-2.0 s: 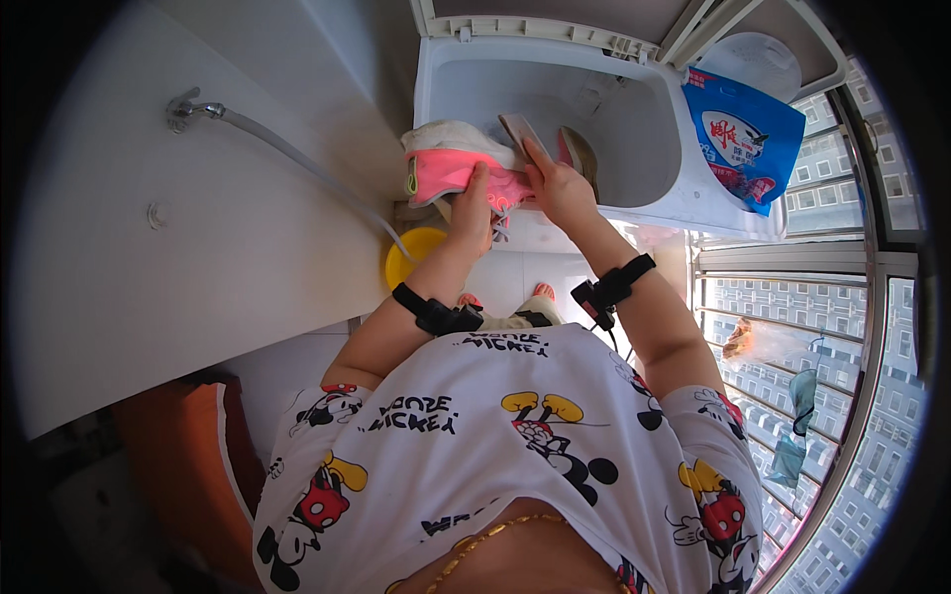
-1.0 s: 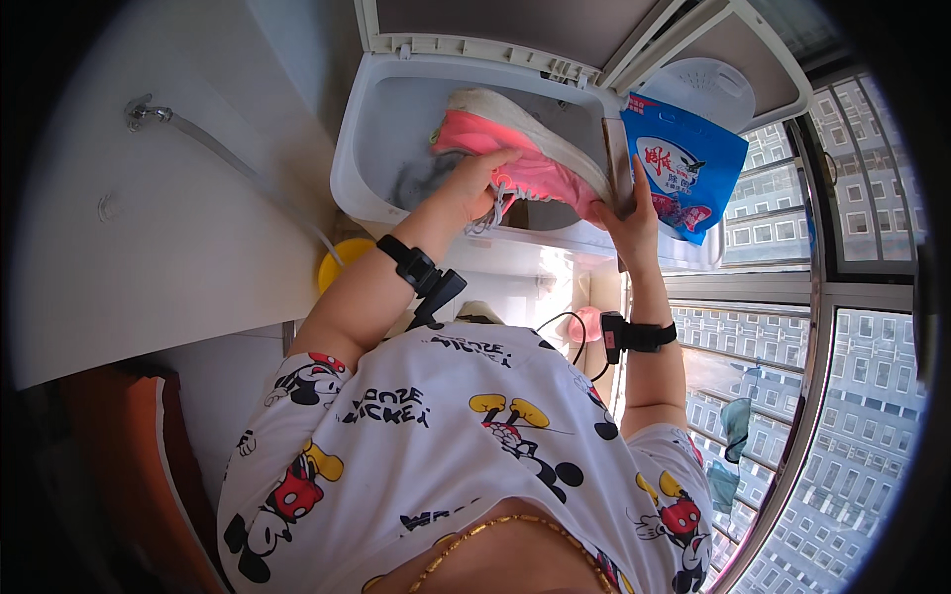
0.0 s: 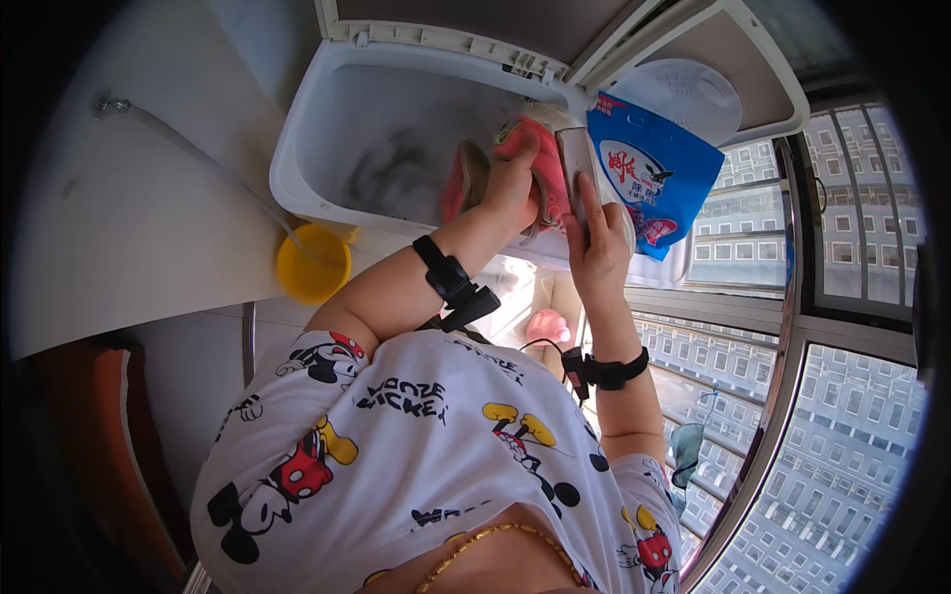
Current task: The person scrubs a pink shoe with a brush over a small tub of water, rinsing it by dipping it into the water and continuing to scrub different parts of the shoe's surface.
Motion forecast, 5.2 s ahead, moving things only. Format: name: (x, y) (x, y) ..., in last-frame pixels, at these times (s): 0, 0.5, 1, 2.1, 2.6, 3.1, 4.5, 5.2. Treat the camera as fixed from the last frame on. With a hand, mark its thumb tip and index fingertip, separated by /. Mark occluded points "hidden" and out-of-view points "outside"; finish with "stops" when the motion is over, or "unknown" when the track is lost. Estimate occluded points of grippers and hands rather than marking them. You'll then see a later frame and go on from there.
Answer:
pink sneaker with white sole: (545, 169) (418, 99) (373, 122) (389, 137) (381, 143) (366, 154) (397, 149) (516, 200)
wooden scrub brush: (578, 174) (453, 75) (399, 86) (417, 109) (413, 118) (399, 160) (531, 138) (635, 195)
left hand: (529, 127)/(537, 123) (425, 85)/(438, 81) (373, 108)/(385, 105) (395, 128)/(408, 130) (386, 133)/(394, 129) (369, 140)/(384, 134) (303, 138)/(325, 126) (516, 197)/(527, 212)
right hand: (564, 214)/(584, 175) (441, 106)/(452, 67) (386, 105)/(395, 76) (408, 126)/(413, 100) (404, 135)/(407, 111) (390, 181)/(390, 148) (496, 156)/(538, 121) (613, 203)/(648, 182)

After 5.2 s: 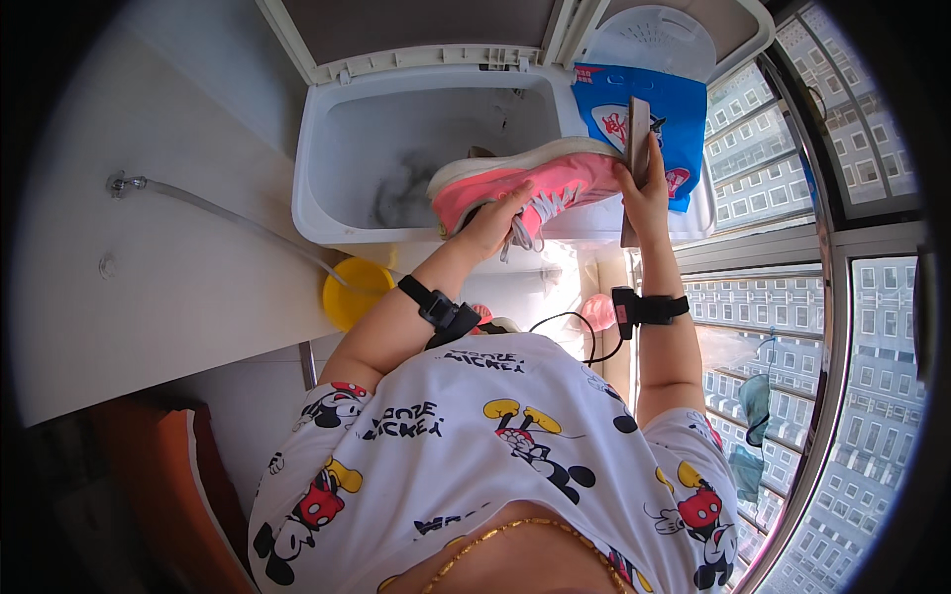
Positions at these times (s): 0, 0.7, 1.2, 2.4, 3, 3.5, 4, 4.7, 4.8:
pink sneaker with white sole: (526, 181) (546, 191) (545, 185) (551, 187) (550, 184) (552, 186) (555, 184) (559, 185) (550, 183)
wooden scrub brush: (636, 148) (637, 165) (598, 159) (649, 175) (595, 161) (625, 169) (646, 183) (647, 188) (635, 174)
left hand: (524, 178)/(539, 190) (589, 212)/(594, 214) (568, 206)/(564, 227) (578, 224)/(570, 226) (578, 214)/(566, 229) (583, 214)/(570, 232) (580, 211)/(566, 228) (583, 217)/(568, 232) (578, 218)/(560, 229)
right hand: (617, 161)/(645, 133) (619, 178)/(635, 158) (594, 177)/(606, 154) (640, 179)/(647, 164) (589, 180)/(595, 157) (619, 180)/(626, 163) (640, 183)/(646, 169) (640, 189)/(649, 174) (625, 185)/(633, 165)

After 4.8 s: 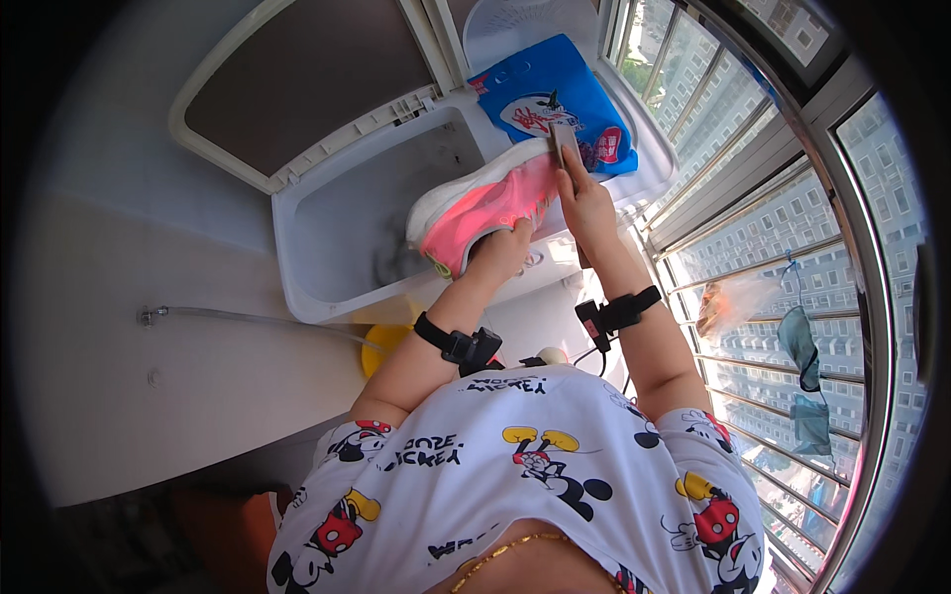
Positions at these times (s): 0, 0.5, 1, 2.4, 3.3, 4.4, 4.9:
wooden scrub brush: (566, 154) (521, 160) (576, 153) (543, 155) (529, 151) (570, 142) (519, 171)
left hand: (526, 223)/(516, 239) (517, 211)/(519, 234) (535, 216)/(529, 232) (498, 197)/(506, 211) (471, 197)/(487, 200) (439, 169)/(465, 175) (473, 206)/(472, 185)
right hand: (559, 170)/(562, 146) (548, 176)/(551, 151) (573, 162)/(578, 144) (550, 163)/(555, 136) (544, 152)/(542, 124) (561, 163)/(580, 127) (524, 191)/(522, 161)

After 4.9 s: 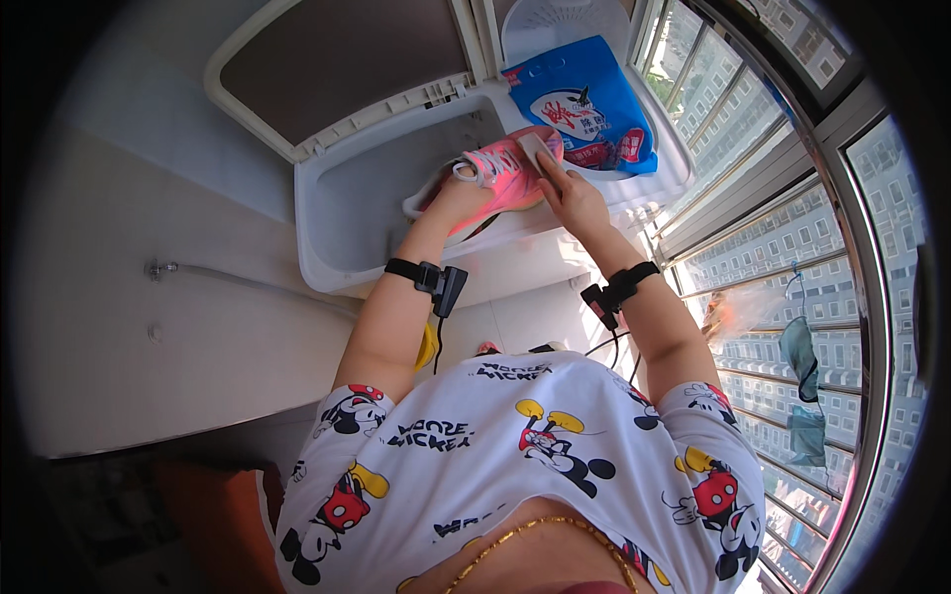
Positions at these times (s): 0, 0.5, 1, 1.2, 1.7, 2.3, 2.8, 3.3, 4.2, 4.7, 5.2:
pink sneaker with white sole: (496, 177) (503, 177) (503, 176) (513, 167) (505, 129) (485, 171) (487, 183) (493, 176) (498, 180) (507, 171) (502, 178)
wooden scrub brush: (541, 160) (562, 143) (527, 177) (577, 120) (573, 139) (570, 164) (512, 158) (520, 150) (455, 121) (562, 177) (522, 147)
left hand: (493, 189)/(493, 170) (498, 173)/(492, 169) (500, 169)/(497, 165) (495, 164)/(492, 159) (468, 121)/(469, 113) (554, 186)/(551, 189) (563, 200)/(548, 178) (563, 202)/(558, 195) (566, 198)/(571, 217) (565, 189)/(570, 190) (556, 187)/(561, 187)
right hand: (543, 179)/(545, 151) (554, 164)/(551, 140) (537, 191)/(533, 167) (575, 139)/(578, 118) (566, 152)/(569, 129) (568, 189)/(569, 148) (516, 165)/(521, 141) (516, 154)/(520, 138) (458, 127)/(470, 110) (572, 191)/(562, 154) (526, 154)/(525, 133)

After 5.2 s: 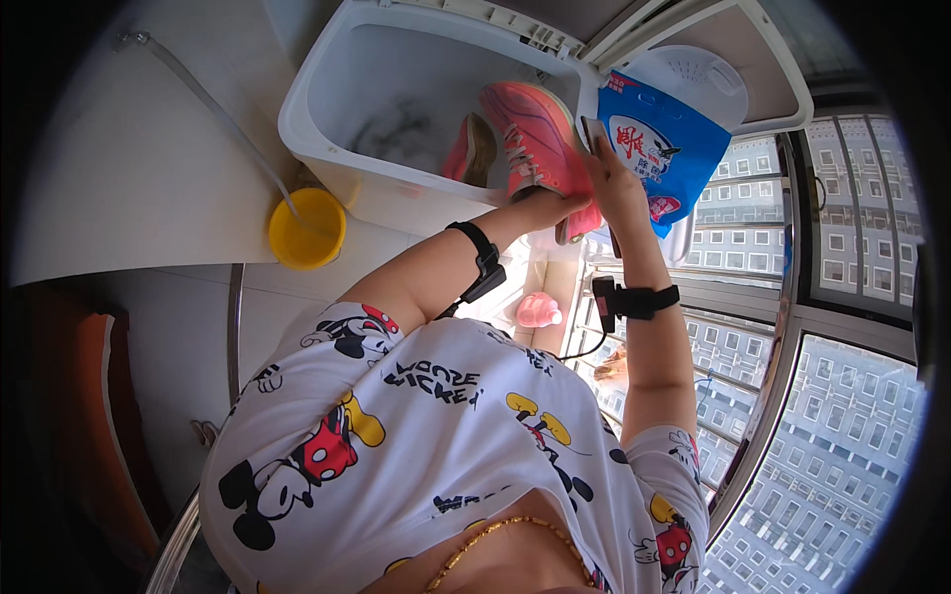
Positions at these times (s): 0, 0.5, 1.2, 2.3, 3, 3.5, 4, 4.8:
pink sneaker with white sole: (544, 151) (545, 151) (554, 149) (556, 148) (566, 151) (559, 153) stops
wooden scrub brush: (593, 147) (584, 140) (587, 144) (564, 132) (581, 95) (597, 137) (600, 148) (618, 184)
left hand: (589, 197)/(585, 196) (590, 203)/(589, 208) (596, 207)/(594, 204) (592, 211)/(592, 211) (591, 213)/(583, 217) (587, 217)/(589, 208) (579, 217)/(588, 199) (580, 213)/(587, 193)
right hand: (594, 157)/(603, 137) (580, 147)/(593, 128) (580, 167)/(586, 131) (562, 155)/(564, 123) (578, 120)/(585, 97) (592, 138)/(609, 127) (592, 141)/(609, 139) (599, 180)/(614, 167)

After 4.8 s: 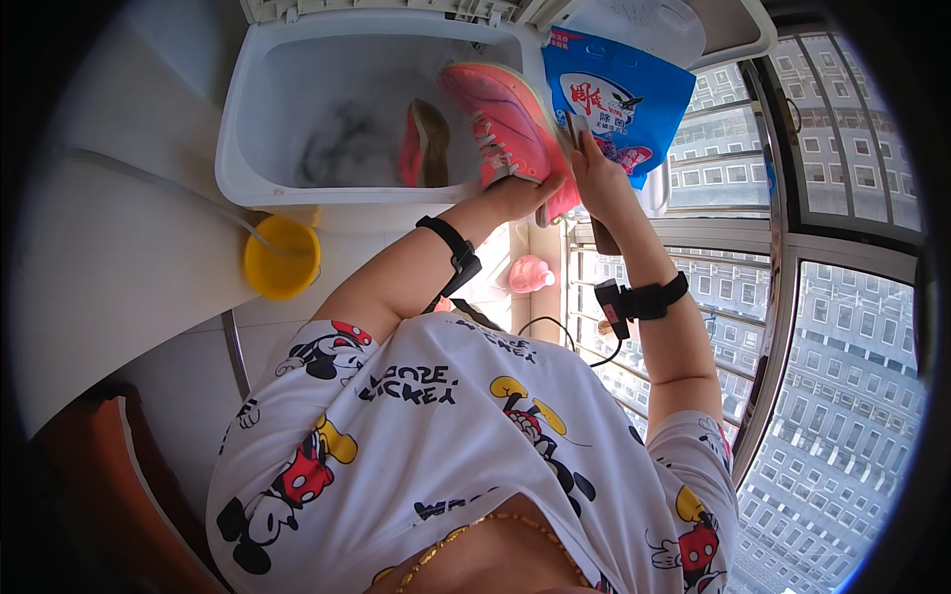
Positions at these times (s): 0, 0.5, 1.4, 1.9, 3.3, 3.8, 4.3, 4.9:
pink sneaker with white sole: (514, 131) (512, 131) (494, 126) (492, 123) (514, 122) (514, 119) (498, 87) (521, 128)
wooden scrub brush: (580, 146) (625, 156) (557, 139) (566, 139) (552, 86) (599, 149) (608, 125) (613, 157)
left hand: (547, 182)/(549, 159) (552, 165)/(544, 153) (544, 161)/(535, 144) (540, 163)/(533, 155) (563, 179)/(558, 160) (539, 133)/(552, 138) (536, 135)/(523, 133) (476, 125)/(480, 111)
right hand: (559, 146)/(572, 128) (615, 164)/(628, 142) (549, 160)/(555, 130) (554, 148)/(564, 124) (544, 76)/(548, 75) (563, 170)/(620, 129) (574, 141)/(618, 109) (594, 157)/(613, 134)

